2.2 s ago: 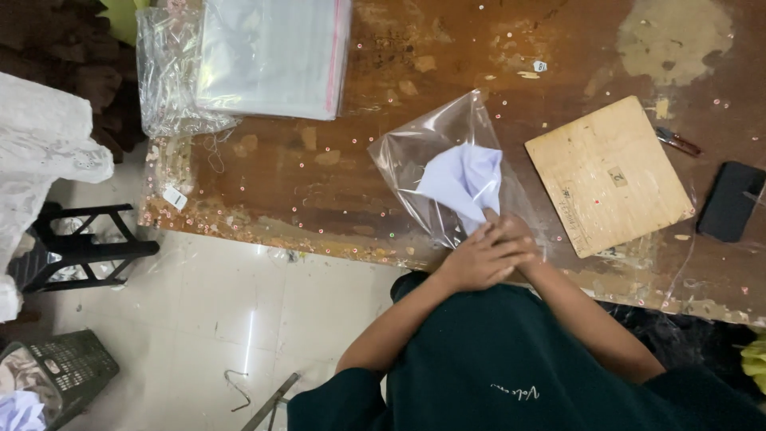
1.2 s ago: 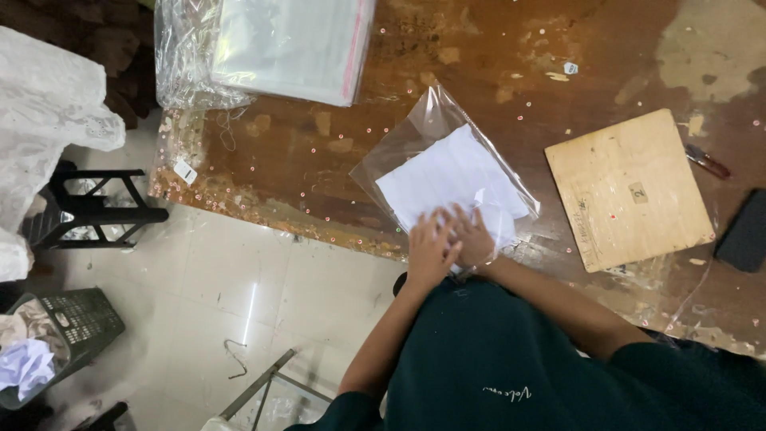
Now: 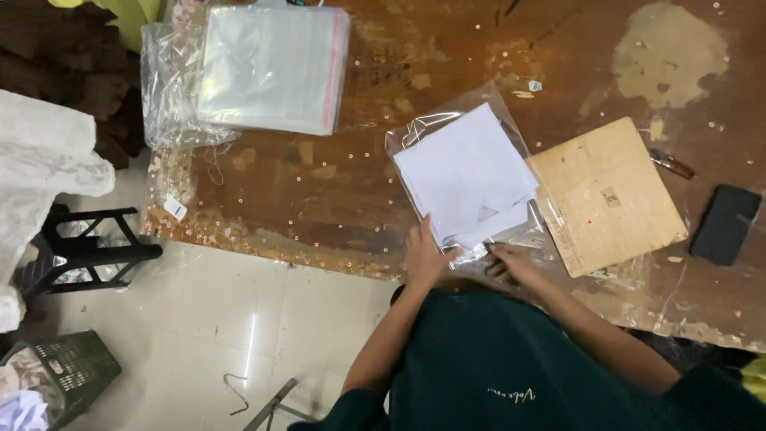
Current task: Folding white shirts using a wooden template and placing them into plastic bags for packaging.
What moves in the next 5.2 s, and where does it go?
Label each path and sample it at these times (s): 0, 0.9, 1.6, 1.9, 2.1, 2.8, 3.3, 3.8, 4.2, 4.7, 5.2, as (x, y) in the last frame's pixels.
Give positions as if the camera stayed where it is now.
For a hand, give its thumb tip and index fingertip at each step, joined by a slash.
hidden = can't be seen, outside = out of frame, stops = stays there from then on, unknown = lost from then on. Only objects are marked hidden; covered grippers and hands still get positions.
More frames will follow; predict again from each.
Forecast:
clear plastic bag: (467, 175) (448, 85) (465, 170) (457, 126) (458, 140) (452, 166) (451, 167) (447, 175) (447, 169) (452, 180) (453, 178)
folded white shirt: (464, 174) (446, 85) (463, 173) (457, 117) (456, 122) (450, 149) (448, 155) (447, 157) (445, 159) (453, 178) (453, 172)
left hand: (465, 250)/(429, 214) (426, 203)/(427, 181) (433, 263)/(439, 249) (435, 232)/(440, 208) (432, 250)/(437, 225) (413, 246)/(415, 240) (409, 237)/(414, 240) (380, 241)/(385, 223) (401, 253)/(399, 249) (399, 226)/(397, 228) (445, 248)/(448, 221)
right hand: (490, 249)/(489, 252) (456, 192)/(461, 165) (492, 277)/(491, 246) (487, 233)/(489, 202) (490, 251)/(491, 219) (417, 250)/(418, 246) (469, 257)/(471, 260) (622, 254)/(625, 250) (517, 236)/(515, 233) (519, 216)/(524, 221) (461, 240)/(456, 220)

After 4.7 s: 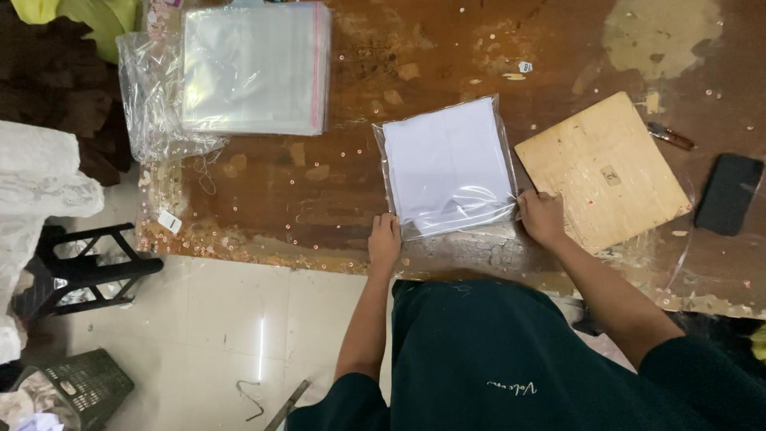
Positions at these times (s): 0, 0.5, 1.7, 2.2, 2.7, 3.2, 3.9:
clear plastic bag: (446, 168) (447, 165) (432, 178) (425, 209) (572, 131) outside outside
folded white shirt: (446, 165) (447, 159) (430, 174) (422, 206) (585, 120) outside outside
left hand: (396, 219)/(394, 222) (444, 238)/(445, 210) (461, 230)/(466, 202) (473, 237)/(473, 213) (471, 226)/(472, 207) (474, 247)/(475, 219) (477, 255)/(477, 222)
right hand: (518, 199)/(523, 204) (460, 229)/(453, 208) (481, 226)/(479, 229) (441, 165)/(443, 164) (509, 24)/(514, 18) (474, 224)/(471, 217) (473, 239)/(473, 221)

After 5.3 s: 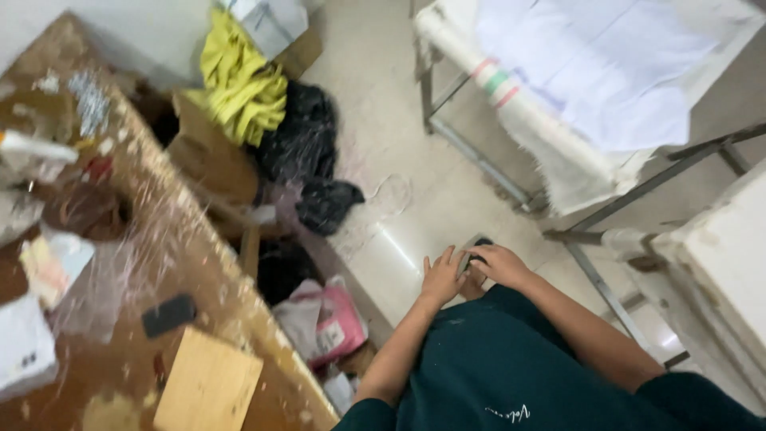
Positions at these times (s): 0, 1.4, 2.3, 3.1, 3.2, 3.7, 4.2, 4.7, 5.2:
white short-sleeved shirt: (592, 66) (608, 6) (599, 10) (559, 35) (557, 44) (548, 76) (481, 154) (424, 358) outside
left hand: (465, 275)/(463, 252) (498, 49)/(495, 52) (488, 54)/(494, 49) (456, 95)/(462, 92) (457, 104)/(463, 101) (460, 168)/(461, 164) (399, 247)/(400, 247) (391, 409)/(390, 409) outside
right hand: (472, 261)/(467, 252) (575, 113)/(585, 114) (580, 123)/(586, 119) (576, 141)/(581, 128) (580, 143)/(583, 131) (594, 154)/(588, 148) (516, 210)/(511, 209) (449, 298)/(447, 293) (472, 394)/(469, 382)

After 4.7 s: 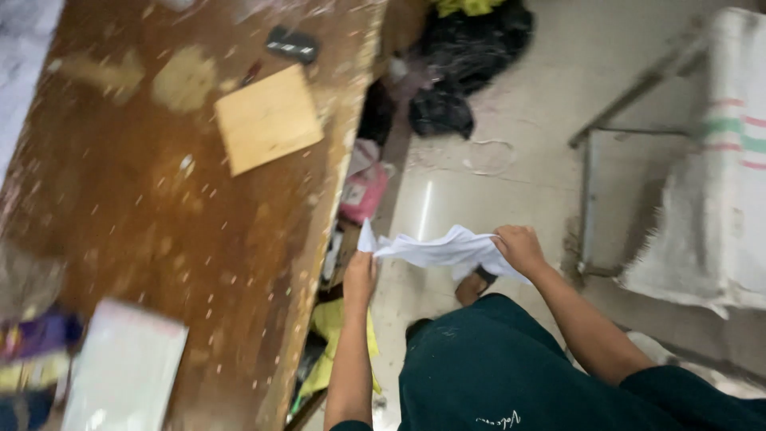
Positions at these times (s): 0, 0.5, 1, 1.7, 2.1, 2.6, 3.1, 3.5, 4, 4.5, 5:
white short-sleeved shirt: (440, 249) (380, 335) (367, 316) (312, 159) (249, 258) (264, 246) (252, 247) (251, 244) (245, 247) (262, 249) (254, 248)
left hand: (375, 258)/(373, 258) (327, 359)/(328, 358) (310, 369)/(310, 367) (298, 261)/(304, 264) (263, 351)/(264, 355) (244, 299)/(226, 297) (229, 292)/(210, 291) (237, 291)/(220, 292) (234, 296)/(225, 302) (207, 250)/(198, 249) (217, 265)/(199, 267)
right hand: (492, 239)/(493, 237) (431, 312)/(436, 305) (415, 279)/(412, 274) (263, 125)/(244, 124) (179, 280)/(156, 282) (262, 242)/(255, 223) (242, 233)/(230, 221) (243, 231)/(232, 220) (243, 113)/(246, 108) (266, 226)/(256, 221) (266, 227)/(255, 221)

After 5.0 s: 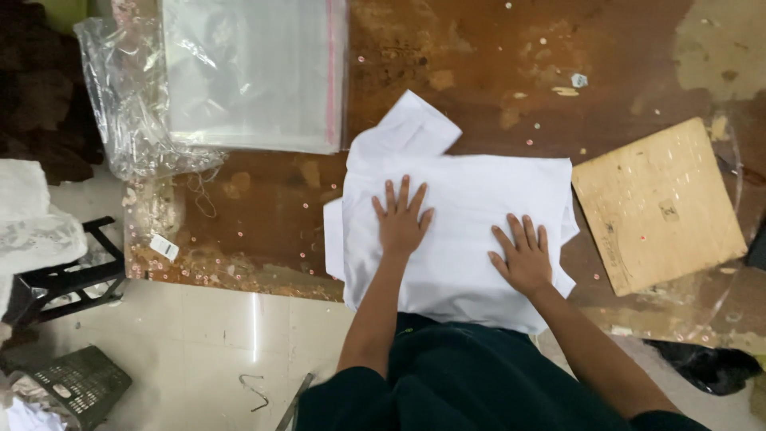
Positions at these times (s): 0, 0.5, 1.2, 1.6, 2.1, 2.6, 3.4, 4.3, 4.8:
white short-sleeved shirt: (455, 227) (455, 204) (449, 211) (454, 227) (458, 228) (455, 228) (471, 225) (471, 225) (482, 227)
square wooden template board: (658, 206) (658, 206) (658, 206) (658, 206) (666, 211) (612, 164) (392, 215) (382, 210) (382, 210)
left hand: (431, 207)/(425, 182) (429, 189)/(421, 163) (389, 251)/(378, 228) (389, 266)/(377, 243) (375, 277)/(363, 253) (364, 275)/(356, 251) (318, 260)/(311, 238) (298, 290)/(303, 282) (388, 328)/(377, 307)
right hand: (490, 255)/(493, 229) (491, 223)/(494, 194) (489, 274)/(500, 246) (586, 268)/(613, 245) (608, 282)/(612, 247) (582, 259)/(577, 235) (399, 298)/(382, 279) (523, 320)/(545, 300) (542, 331)/(530, 342)

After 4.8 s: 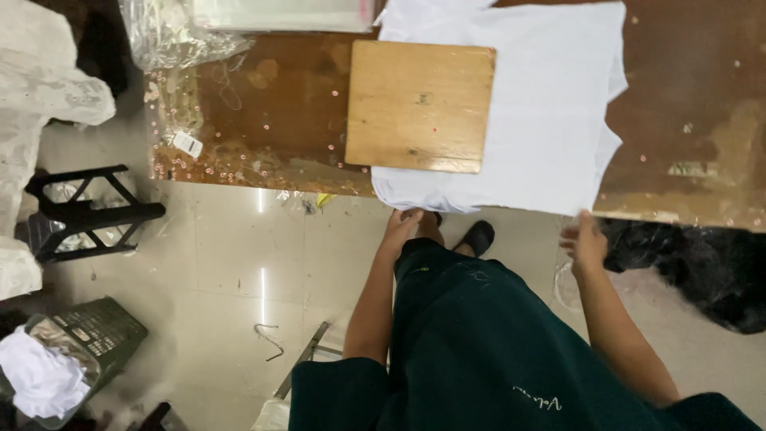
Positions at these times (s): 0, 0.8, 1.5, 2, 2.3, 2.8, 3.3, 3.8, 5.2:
white short-sleeved shirt: (521, 108) (525, 92) (517, 83) (512, 77) (509, 72) (506, 87) (494, 102) (494, 108) (498, 98)
left hand: (422, 211)/(407, 198) (410, 114)/(420, 111) (423, 145)/(418, 129) (421, 126)/(426, 109) (420, 90)/(417, 81) outside (418, 87)/(421, 76) (416, 113)/(421, 95) (451, 127)/(443, 111)
right hand: (583, 213)/(568, 230) (590, 168)/(577, 164) (576, 188)/(578, 177) (580, 148)/(583, 142) (590, 108)/(593, 97) (566, 10)/outside (585, 75)/(584, 69) (570, 96)/(578, 80) (549, 154)/(556, 129)

